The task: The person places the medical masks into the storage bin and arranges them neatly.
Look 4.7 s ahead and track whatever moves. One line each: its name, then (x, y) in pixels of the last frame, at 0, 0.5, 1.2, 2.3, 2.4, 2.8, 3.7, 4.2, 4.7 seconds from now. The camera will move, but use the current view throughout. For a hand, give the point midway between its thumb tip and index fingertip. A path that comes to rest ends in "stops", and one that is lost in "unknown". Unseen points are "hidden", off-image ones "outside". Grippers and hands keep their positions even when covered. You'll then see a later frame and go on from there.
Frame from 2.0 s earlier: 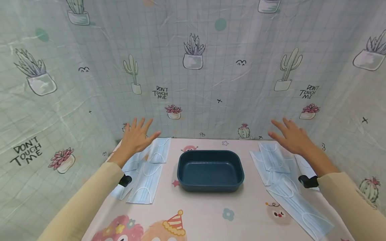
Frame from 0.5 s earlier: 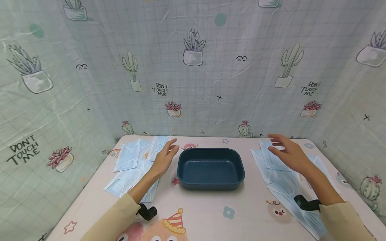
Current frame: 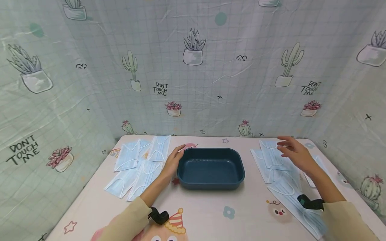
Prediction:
light blue medical mask: (317, 169) (317, 169) (317, 169) (317, 171) (315, 170) (314, 169) (307, 167) (305, 156) (291, 146)
right hand: (278, 143) (297, 146) (318, 156) (323, 164) (322, 163) (318, 161) (308, 158) (304, 146) (290, 136)

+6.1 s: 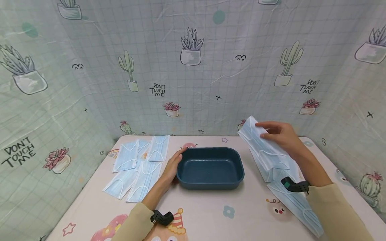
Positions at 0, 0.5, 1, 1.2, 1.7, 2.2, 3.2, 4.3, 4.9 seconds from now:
light blue medical mask: (261, 143) (253, 143) (244, 144) (241, 145) (232, 149) (220, 157) (210, 167) (209, 169) (208, 170)
right hand: (258, 130) (249, 130) (239, 131) (235, 132) (223, 137) (213, 145) (202, 161) stops

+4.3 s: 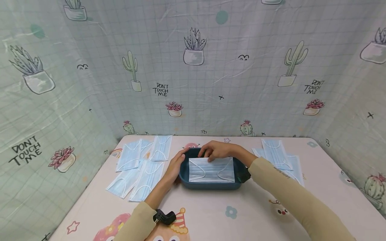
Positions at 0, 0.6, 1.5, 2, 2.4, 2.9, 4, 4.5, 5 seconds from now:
right hand: (203, 160) (204, 161) (206, 160) (212, 150) (229, 143) (254, 141) (283, 146) (288, 150) (289, 157)

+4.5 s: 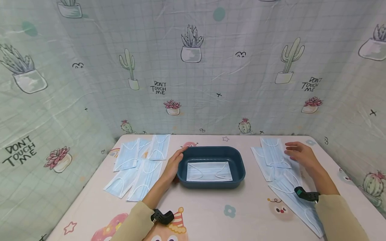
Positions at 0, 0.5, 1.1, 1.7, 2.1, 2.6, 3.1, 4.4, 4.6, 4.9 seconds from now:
light blue medical mask: (275, 153) (275, 153) (275, 153) (276, 151) (278, 150) (279, 148) (280, 144) (276, 136) (275, 136) (272, 135)
right hand: (286, 148) (287, 154) (286, 155) (285, 153) (285, 152) (286, 148) (284, 142) (277, 136) (275, 135) (273, 135)

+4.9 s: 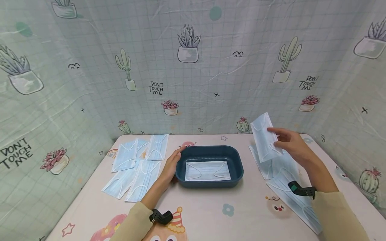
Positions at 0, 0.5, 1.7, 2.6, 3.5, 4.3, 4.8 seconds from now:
light blue medical mask: (266, 137) (262, 137) (251, 139) (242, 142) (221, 152) (208, 161) (210, 168)
right hand: (270, 135) (266, 135) (256, 137) (247, 143) (224, 151) (212, 156) (210, 162)

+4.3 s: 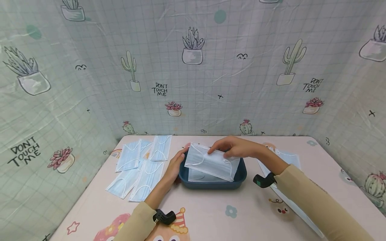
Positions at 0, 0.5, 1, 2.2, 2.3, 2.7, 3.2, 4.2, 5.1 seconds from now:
light blue medical mask: (212, 162) (213, 169) (212, 170) stops
right hand: (216, 156) (214, 163) (212, 163) (209, 162) (209, 162) (209, 161) (208, 159) (216, 156) (233, 151)

